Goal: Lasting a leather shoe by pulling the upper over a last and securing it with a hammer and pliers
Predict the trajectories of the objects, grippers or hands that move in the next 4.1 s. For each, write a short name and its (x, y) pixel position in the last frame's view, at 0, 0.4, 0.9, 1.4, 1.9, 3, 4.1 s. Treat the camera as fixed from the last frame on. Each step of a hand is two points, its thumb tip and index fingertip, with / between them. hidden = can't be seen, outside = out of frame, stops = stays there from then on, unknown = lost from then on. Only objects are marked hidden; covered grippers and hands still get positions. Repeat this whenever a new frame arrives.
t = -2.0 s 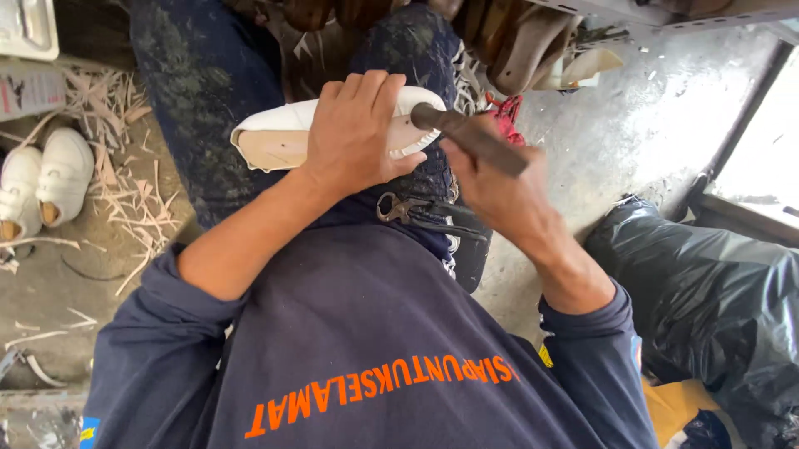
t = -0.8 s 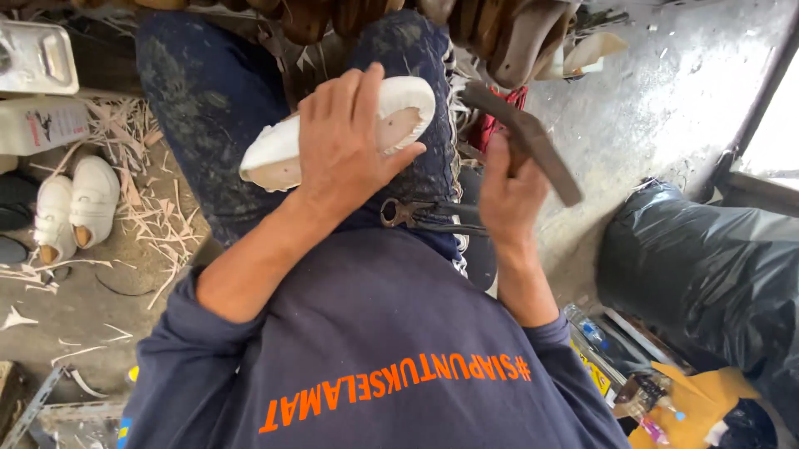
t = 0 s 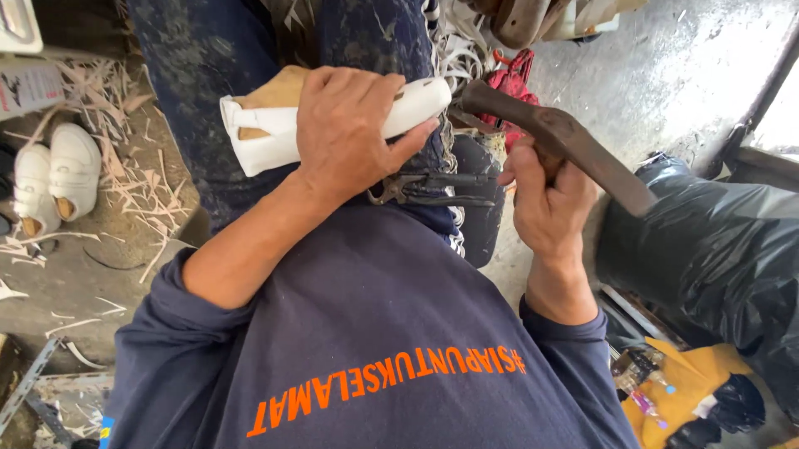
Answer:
white cutout leather shoe on a wooden last: (332, 120) (326, 117) (329, 117) (332, 116) (330, 118) (331, 116) (357, 162)
cobbler's hammer: (556, 137) (526, 153) (559, 125) (572, 101) (523, 126) (572, 107) (543, 105)
left hand: (438, 117)/(401, 86) (435, 120)/(394, 95) (434, 118)/(397, 91) (437, 119)/(400, 93) (434, 119)/(395, 91) (436, 121)/(398, 92) (395, 205)/(383, 148)
right hand: (524, 144)/(520, 145) (482, 151)/(505, 132) (526, 122)/(534, 104) (528, 109)/(518, 131) (486, 132)/(498, 111) (522, 112)/(515, 105) (526, 98)/(521, 119)

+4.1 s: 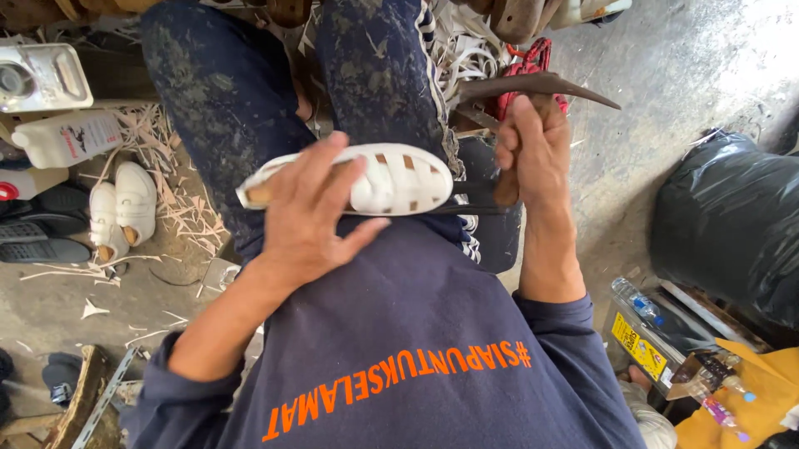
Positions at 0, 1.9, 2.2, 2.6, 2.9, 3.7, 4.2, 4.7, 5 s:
white cutout leather shoe on a wooden last: (346, 181) (283, 112) (270, 110) (302, 120) (301, 111) (304, 117) (287, 152) (265, 241) (257, 244)
cobbler's hammer: (527, 106) hidden hidden outside outside outside (433, 149) (376, 314) (317, 341)
left hand: (385, 219)/(364, 167) (336, 217)/(328, 208) (296, 155)/(280, 117) (267, 97)/(323, 68) (268, 88)/(329, 75) (259, 92)/(331, 72) (265, 127)/(324, 112) (261, 219)/(274, 185) (257, 222)/(268, 186)
right hand: (516, 99)/(514, 120) outside unknown

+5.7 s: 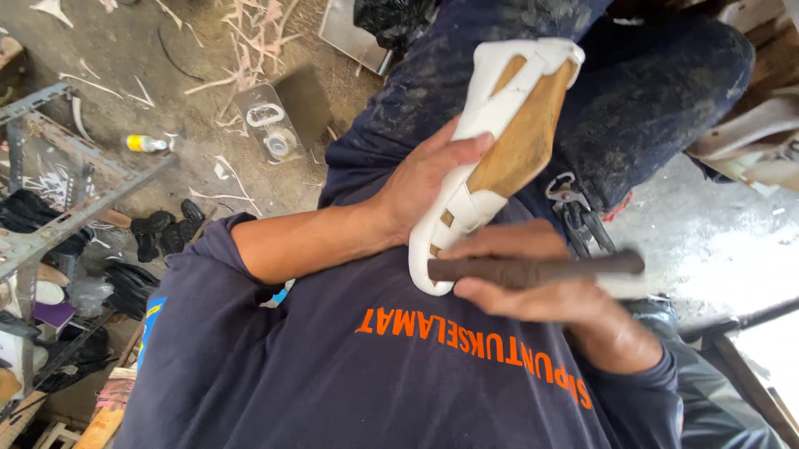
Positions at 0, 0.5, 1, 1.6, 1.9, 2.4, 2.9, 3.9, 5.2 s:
white cutout leather shoe on a wooden last: (492, 160) (587, 93) (615, 64) (604, 83) (610, 134) (617, 103) (640, 95) (647, 115) (722, 89)
cobbler's hammer: (531, 271) outside outside stops
dark metal lasting pliers: (577, 215) (577, 215) (577, 215) (604, 251) (689, 173) (738, 88) (764, 94) (784, 118) (620, 155)
left hand: (489, 141)/(492, 112) (559, 1)/(649, 25) outside/(669, 17) (591, 4)/(645, 32) (560, 156)/(599, 46) (597, 74)/(611, 32) (628, 53)/outside (642, 124)/(669, 26) (645, 123)/outside
right hand: (461, 290)/(445, 262) outside outside (603, 238)/(579, 227) (614, 173)/(635, 157) (644, 96)/(676, 88) (665, 92)/(680, 84) (670, 109)/(706, 107) (589, 153)/(584, 132)

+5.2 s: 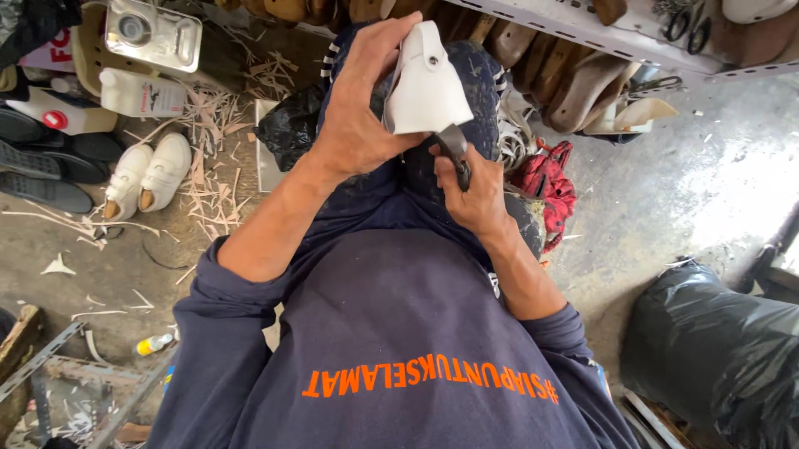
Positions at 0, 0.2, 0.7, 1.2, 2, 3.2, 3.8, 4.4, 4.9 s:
white cutout leather shoe on a wooden last: (424, 85) (417, 161) (426, 150) (451, 74) (415, 162) (430, 79) (421, 91) (404, 86) (447, 76)
dark metal lasting pliers: (456, 152) (448, 227) (463, 217) (481, 156) (484, 252) (463, 124) (446, 143) (435, 143) (487, 225)
left hand: (437, 125)/(414, 26) (424, 184)/(396, 93) (439, 170)/(413, 95) (462, 124)/(432, 12) (414, 224)/(397, 136) (435, 23)/(443, 50) (417, 27)/(436, 52) (418, 92)/(389, 31) (470, 113)/(449, 30)
right hand: (442, 163)/(436, 152) (446, 211)/(452, 211) (454, 224)/(456, 207) (474, 180)/(479, 154) (475, 262)/(471, 242) (453, 151)/(448, 136) (438, 155)/(436, 174) (432, 163)/(426, 170) (712, 0)/(700, 24)

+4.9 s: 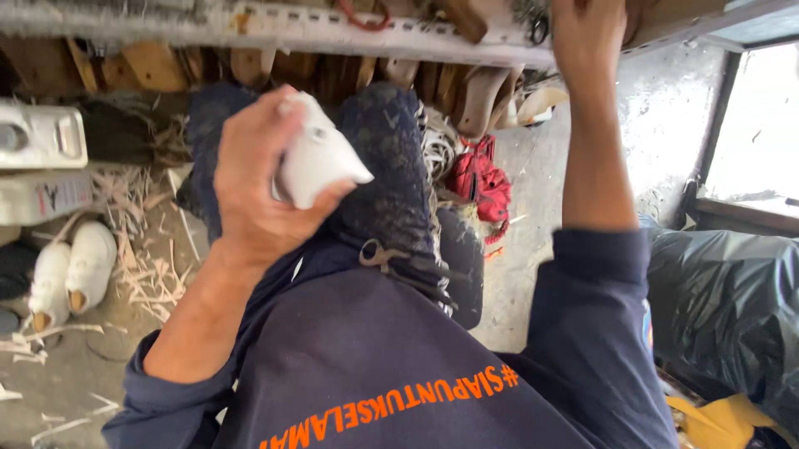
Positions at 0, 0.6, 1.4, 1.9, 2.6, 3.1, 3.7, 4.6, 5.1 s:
white cutout leather shoe on a wooden last: hidden (554, 65) (476, 221) (458, 225) (482, 192) (498, 186) (504, 188) (468, 223) (492, 199)
left hand: (351, 178)/(302, 113) (402, 184)/(408, 131) (406, 188)/(400, 126) (385, 178)/(393, 115) (390, 154)/(396, 132) (384, 153)/(394, 148) (376, 156)/(388, 162) (390, 180)/(385, 149) (390, 157)/(386, 152)
right hand: (554, 11)/(551, 33) (593, 72)/(564, 53) (504, 220)/(464, 213) (477, 223)/(465, 213) (492, 193)/(484, 188) (501, 186)/(493, 174) (505, 186)/(488, 168) (486, 214)/(475, 207) (498, 190)/(487, 181)

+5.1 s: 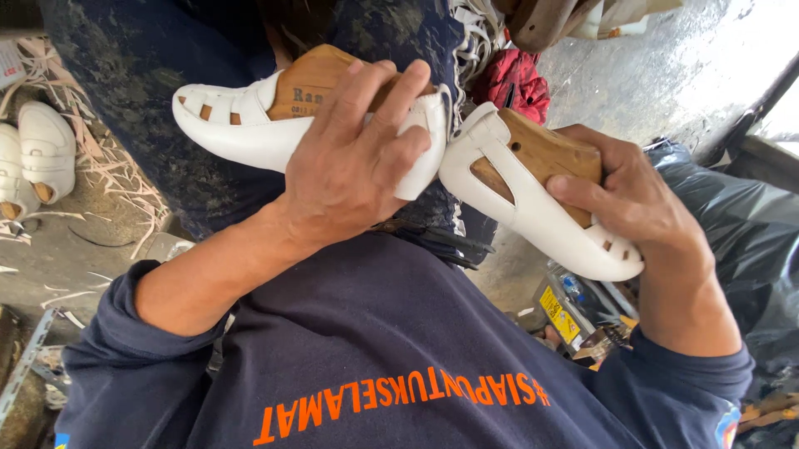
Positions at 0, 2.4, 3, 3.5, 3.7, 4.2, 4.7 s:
white cutout leather shoe on a wooden last: (312, 118) (316, 120) (319, 142) (316, 132) (316, 120) (306, 115) (309, 117)
white cutout leather shoe on a wooden last: (539, 190) outside hidden hidden hidden hidden hidden
white cutout leather shoe on a wooden last: hidden hidden (623, 235) (505, 217) (499, 217) (497, 214) (541, 181)
left hand: (418, 143)/(413, 135) (442, 158)/(419, 130) (433, 169)/(412, 148) (437, 159)/(414, 138) (413, 145)/(414, 135) (410, 143)/(416, 125) (405, 135)/(414, 137)
right hand: (554, 187)/(538, 157) outside (627, 223)/(607, 177) (547, 254)/(518, 172) (498, 242)/(530, 181) (500, 242)/(527, 182) (534, 220)/(561, 133)

